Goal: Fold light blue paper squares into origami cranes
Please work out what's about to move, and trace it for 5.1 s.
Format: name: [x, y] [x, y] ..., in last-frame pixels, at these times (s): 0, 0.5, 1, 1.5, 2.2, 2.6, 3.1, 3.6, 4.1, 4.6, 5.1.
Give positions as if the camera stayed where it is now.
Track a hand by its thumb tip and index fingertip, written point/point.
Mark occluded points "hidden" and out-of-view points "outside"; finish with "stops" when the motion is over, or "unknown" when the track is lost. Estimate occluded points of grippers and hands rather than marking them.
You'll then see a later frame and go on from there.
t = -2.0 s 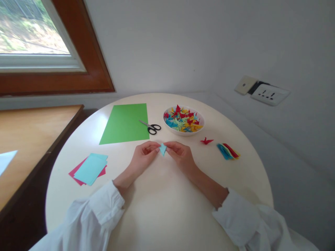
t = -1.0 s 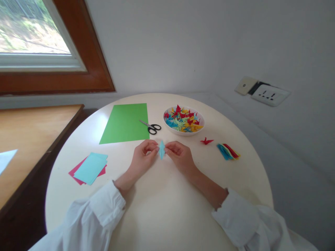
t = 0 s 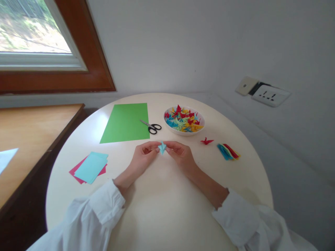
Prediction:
light blue folded origami paper: [162, 148] [162, 149] [162, 147] [162, 149] [167, 158] [167, 155] [165, 154] [166, 157] [164, 155] [163, 155] [160, 152]
left hand: [160, 149]/[162, 145] [162, 149]/[162, 147] [161, 147]/[161, 146] [162, 149]/[160, 152] [169, 160]/[167, 166] [167, 155]/[162, 164] [158, 144]/[159, 157] [166, 152]/[162, 159] [166, 153]/[159, 156] [163, 151]/[162, 155] [159, 148]/[160, 149]
right hand: [166, 149]/[163, 144] [165, 150]/[163, 146] [164, 148]/[163, 149] [163, 149]/[164, 151] [162, 151]/[168, 159] [166, 147]/[172, 157] [167, 146]/[174, 156] [165, 148]/[170, 158] [164, 149]/[170, 158] [164, 148]/[171, 159] [161, 154]/[160, 150]

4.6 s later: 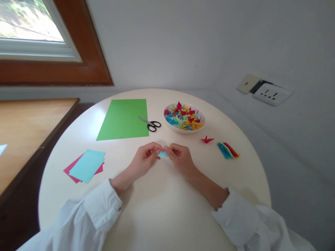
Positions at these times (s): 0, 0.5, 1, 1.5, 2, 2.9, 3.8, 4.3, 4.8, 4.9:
light blue folded origami paper: [163, 154] [160, 151] [160, 150] [160, 147] stops
left hand: [163, 150]/[163, 154] [159, 147]/[160, 148] [161, 148]/[160, 149] [163, 150]/[161, 150] [161, 150]/[161, 151] [160, 150]/[160, 150] [161, 149]/[159, 152] [162, 150]/[157, 152] [161, 149]/[151, 152] [161, 149]/[150, 151]
right hand: [164, 147]/[171, 158] [161, 153]/[160, 149] [162, 151]/[163, 151] [162, 148]/[163, 150] [162, 148]/[164, 150] [162, 148]/[163, 150] [162, 149]/[162, 149] [162, 149]/[163, 150] [162, 149]/[167, 148] [162, 149]/[167, 148]

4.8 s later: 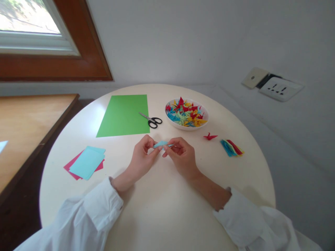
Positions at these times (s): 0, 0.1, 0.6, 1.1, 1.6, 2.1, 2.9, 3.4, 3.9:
left hand: [162, 146]/[152, 149] [163, 146]/[151, 149] [162, 146]/[151, 149] [161, 146]/[150, 149] [165, 149]/[153, 145] [161, 145]/[152, 137] [161, 146]/[157, 143] [163, 146]/[157, 141] [164, 146]/[158, 140]
right hand: [163, 147]/[168, 145] [163, 147]/[169, 145] [166, 145]/[168, 145] [167, 144]/[168, 141] [166, 145]/[169, 139] [161, 152]/[166, 144] [161, 152]/[162, 144] [160, 151]/[162, 151] [162, 150]/[163, 151]

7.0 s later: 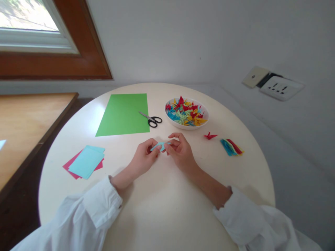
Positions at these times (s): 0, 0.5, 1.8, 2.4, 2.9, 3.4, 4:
light blue folded origami paper: [160, 146] [165, 152] [166, 153] [162, 144] stops
left hand: [163, 146]/[158, 152] [168, 149]/[163, 160] [167, 153]/[168, 161] [163, 145]/[162, 147] [163, 145]/[160, 142] [165, 147]/[160, 143] [163, 146]/[161, 146]
right hand: [165, 144]/[170, 139] [164, 144]/[171, 158] [166, 144]/[166, 159] [167, 144]/[164, 145] [165, 146]/[163, 143] [165, 146]/[164, 145] [164, 145]/[164, 146]

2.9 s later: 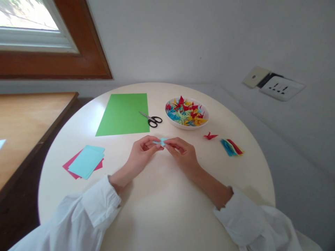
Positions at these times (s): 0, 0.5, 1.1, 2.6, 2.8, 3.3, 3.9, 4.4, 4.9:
left hand: [163, 145]/[160, 142] [165, 147]/[160, 143] [163, 146]/[161, 146] [162, 147]/[157, 148] [162, 147]/[157, 148] [161, 146]/[153, 144] [162, 146]/[154, 142] [162, 144]/[156, 139] [159, 143]/[157, 137]
right hand: [165, 146]/[163, 143] [165, 146]/[164, 145] [164, 145]/[164, 146] [162, 147]/[164, 147] [162, 147]/[164, 147] [162, 146]/[168, 143] [164, 146]/[170, 142] [164, 146]/[171, 141] [165, 145]/[167, 140]

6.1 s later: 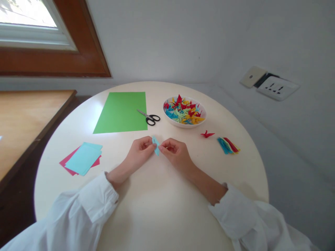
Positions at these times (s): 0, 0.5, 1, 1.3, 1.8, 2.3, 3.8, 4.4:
light blue folded origami paper: [156, 146] [158, 144] [157, 146] [158, 146] [157, 146] [159, 146] [163, 143] [162, 143]
left hand: [158, 145]/[154, 151] [159, 142]/[156, 140] [159, 144]/[160, 144] [159, 145]/[161, 144] [160, 146]/[162, 144] [161, 144]/[161, 144] [164, 147]/[161, 146] [163, 146]/[160, 143]
right hand: [159, 147]/[161, 150] [160, 147]/[164, 147] [158, 149]/[159, 147] [159, 148]/[159, 147] [159, 148]/[157, 148] [161, 146]/[160, 146] [160, 147]/[166, 141] [160, 147]/[162, 140]

